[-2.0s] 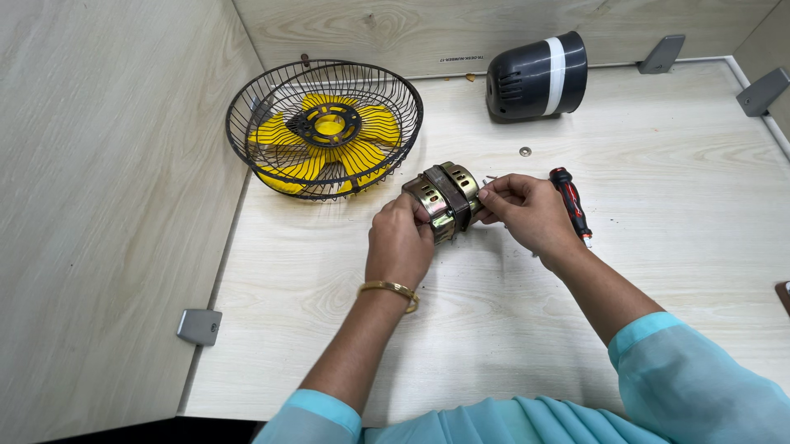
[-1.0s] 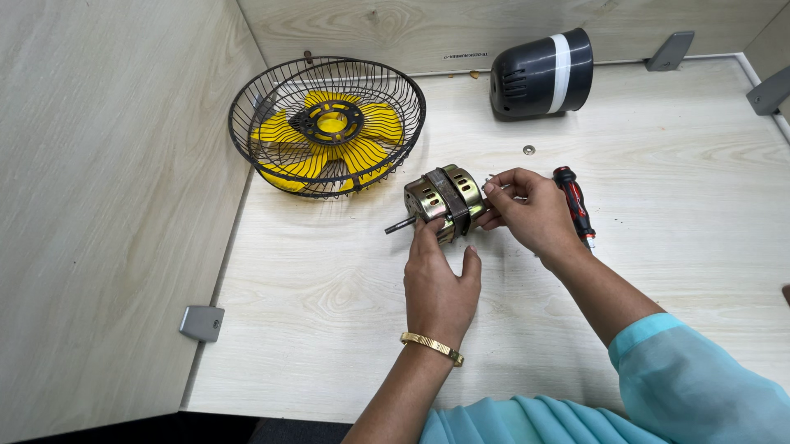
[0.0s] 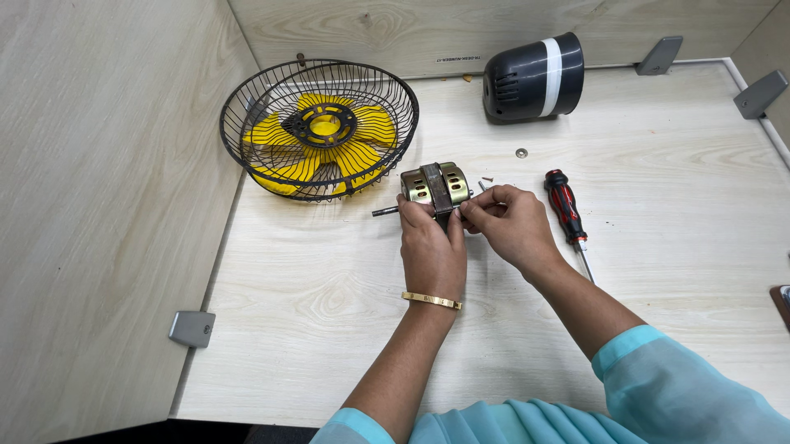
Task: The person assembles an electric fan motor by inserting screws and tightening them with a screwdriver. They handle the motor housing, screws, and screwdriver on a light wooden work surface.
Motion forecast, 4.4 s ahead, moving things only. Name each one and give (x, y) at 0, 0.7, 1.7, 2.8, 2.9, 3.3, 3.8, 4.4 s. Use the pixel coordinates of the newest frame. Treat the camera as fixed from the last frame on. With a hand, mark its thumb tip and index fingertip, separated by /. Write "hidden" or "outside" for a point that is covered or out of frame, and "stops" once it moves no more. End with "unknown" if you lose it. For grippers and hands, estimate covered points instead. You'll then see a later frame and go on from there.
left hand: (456, 211)/(406, 194) (454, 211)/(402, 193) (456, 213)/(423, 204) (456, 213)/(423, 205) (456, 213)/(424, 205) (456, 214)/(423, 204) (458, 213)/(419, 204) (457, 213)/(417, 202)
right hand: (468, 210)/(471, 212) (461, 209)/(465, 213) (452, 204)/(464, 196) (455, 206)/(461, 200) (454, 206)/(461, 200) (456, 212)/(457, 202) (463, 209)/(461, 202) (460, 206)/(462, 212)

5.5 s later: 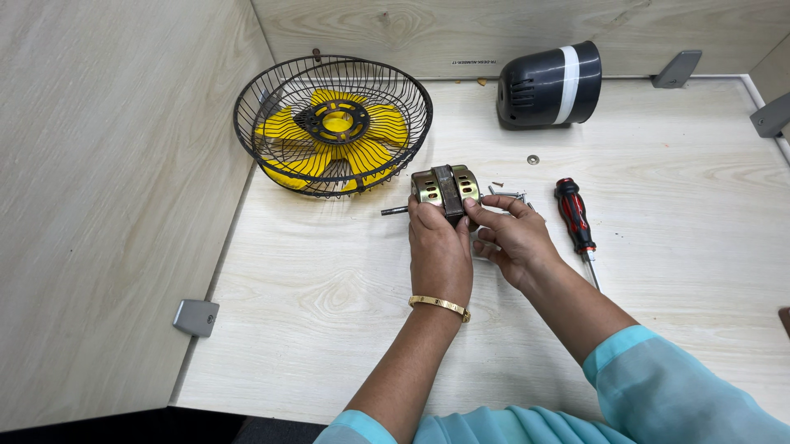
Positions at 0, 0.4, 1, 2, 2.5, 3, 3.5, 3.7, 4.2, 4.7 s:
left hand: (465, 216)/(436, 208) (466, 217)/(436, 207) (467, 217)/(436, 208) (468, 217)/(432, 205) (467, 217)/(436, 207) (468, 217)/(437, 209) (467, 222)/(428, 201) (491, 229)/(437, 205) (484, 224)/(429, 197) (484, 224)/(435, 211)
right hand: (467, 204)/(478, 205) (466, 195)/(483, 197) (475, 211)/(466, 181) (465, 205)/(456, 181) (466, 204)/(458, 183) (462, 203)/(455, 178) (464, 213)/(457, 182) (467, 201)/(459, 184) (461, 224)/(453, 182) (463, 211)/(455, 184)

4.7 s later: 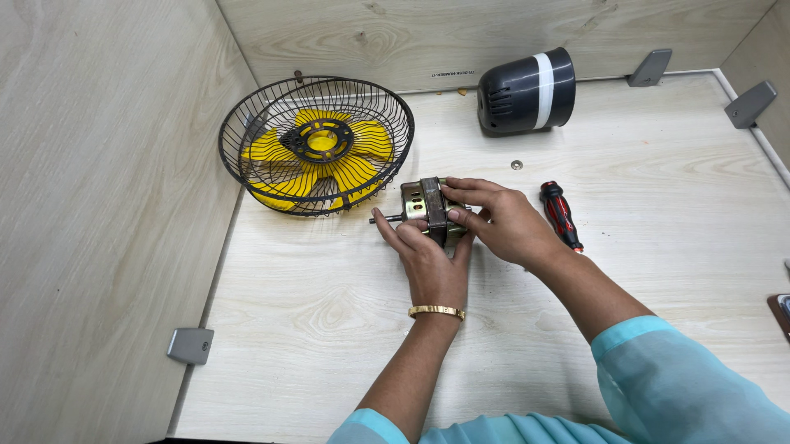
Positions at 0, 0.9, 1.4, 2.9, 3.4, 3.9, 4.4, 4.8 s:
left hand: (471, 233)/(422, 223) (465, 235)/(424, 233) (476, 243)/(425, 228) (467, 234)/(423, 227) (463, 237)/(422, 227) (462, 238)/(422, 226) (460, 241)/(415, 225) (423, 258)/(393, 231)
right hand: (448, 222)/(440, 195) (449, 234)/(442, 197) (448, 234)/(442, 197) (445, 226)/(439, 195) (446, 231)/(442, 196) (448, 231)/(443, 197) (421, 234)/(443, 191) (418, 244)/(442, 196)

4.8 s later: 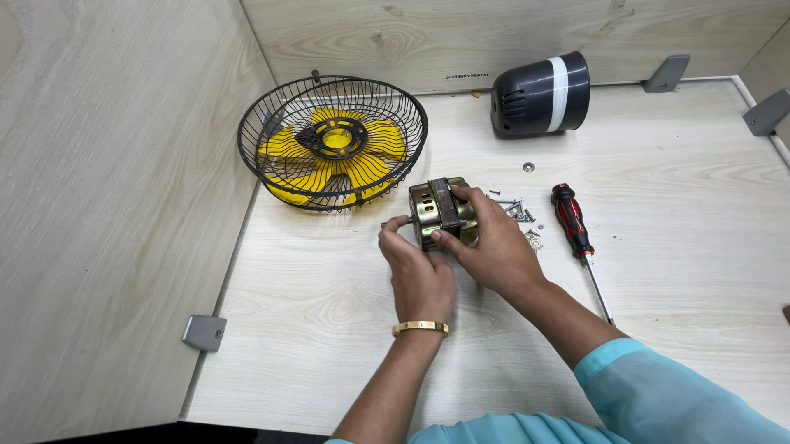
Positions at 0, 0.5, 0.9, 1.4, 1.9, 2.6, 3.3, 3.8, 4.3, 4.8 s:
brass-colored metal fan motor: (444, 212) (443, 226) (439, 227) (438, 227) (451, 228) (460, 231) (451, 236) (451, 234) (456, 226) (449, 222)
left hand: (434, 253)/(405, 227) (401, 249)/(444, 186) (418, 259)/(442, 207) (417, 259)/(445, 206) (438, 257)/(450, 211) (450, 247)/(487, 200) (427, 273)/(488, 206) (427, 271)/(479, 207) (429, 260)/(475, 203) (464, 256)/(446, 222)
right hand: (430, 240)/(455, 193) (446, 235)/(447, 197) (454, 235)/(453, 204) (458, 236)/(472, 195) (452, 273)/(476, 197) (431, 272)/(484, 217) (485, 226)/(483, 205) (475, 213)/(478, 208) (459, 235)/(490, 188) (453, 251)/(480, 187)

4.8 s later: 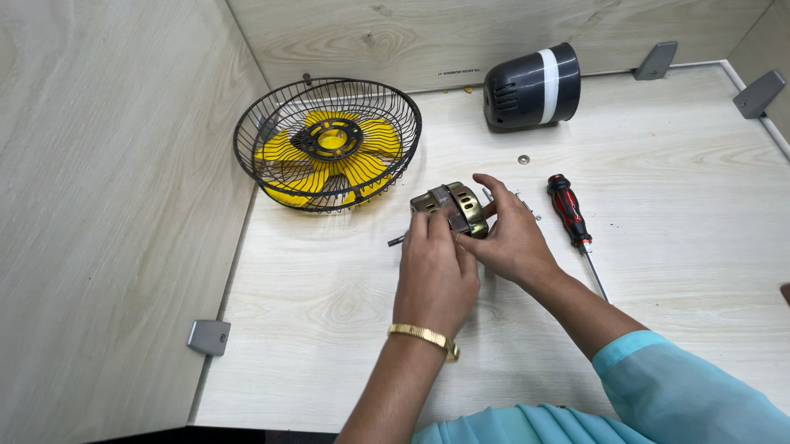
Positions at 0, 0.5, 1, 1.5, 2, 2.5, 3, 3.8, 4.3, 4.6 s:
brass-colored metal fan motor: (449, 213) (450, 216) (450, 213) (450, 214) (447, 215) (449, 216) (449, 217) (460, 222) stops
left hand: (464, 247)/(446, 213) (465, 252)/(437, 236) (461, 243)/(433, 225) (450, 248)/(422, 222) (446, 247)/(431, 231) (450, 247)/(433, 233) (446, 251)/(427, 229) (432, 234)/(420, 214) (458, 275)/(479, 177) (473, 268)/(448, 201)
right hand: (454, 242)/(479, 178) (447, 244)/(469, 196) (461, 249)/(467, 192) (467, 243)/(467, 198) (465, 235)/(472, 202) (461, 247)/(464, 199) (462, 246)/(467, 201) (454, 245)/(453, 193) (482, 242)/(475, 197) (543, 204)/(562, 174)

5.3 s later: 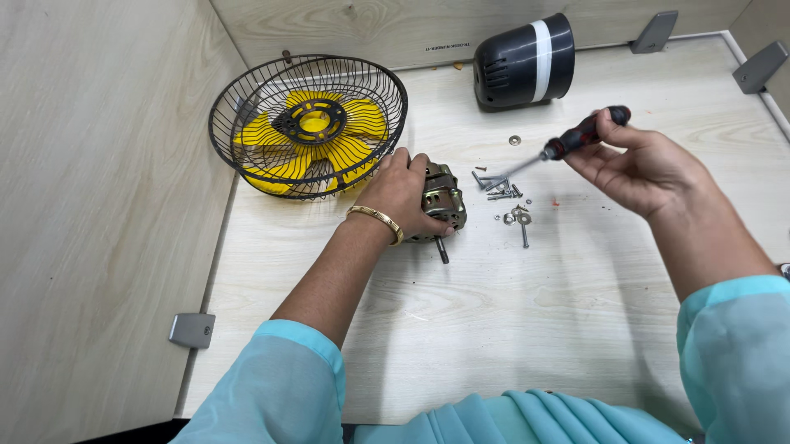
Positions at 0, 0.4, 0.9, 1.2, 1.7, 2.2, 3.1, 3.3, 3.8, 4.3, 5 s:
brass-colored metal fan motor: (433, 201) (428, 205) (424, 189) stops
red and black screwdriver: (557, 148) (473, 142) (487, 185) (481, 228) (478, 244) (480, 238) (492, 232) (494, 228) (493, 231) (492, 234) (491, 239)
left hand: (449, 244)/(421, 170) (444, 240)/(427, 168) (445, 220)/(444, 160) (447, 215)/(445, 156) (446, 216)/(443, 156) (445, 214)/(440, 156) (445, 216)/(443, 157) (445, 216)/(442, 158) (444, 219)/(431, 141) (446, 219)/(434, 153) (445, 221)/(436, 155)
right hand: (599, 115)/(590, 119) (511, 155)/(491, 172) (497, 196)/(472, 209) (480, 228)/(476, 261) (469, 244)/(469, 275) (469, 236)/(473, 257) (482, 234)/(492, 241) (500, 227)/(488, 247) (493, 228)/(482, 251) (481, 232)/(489, 254) (486, 237)/(481, 261)

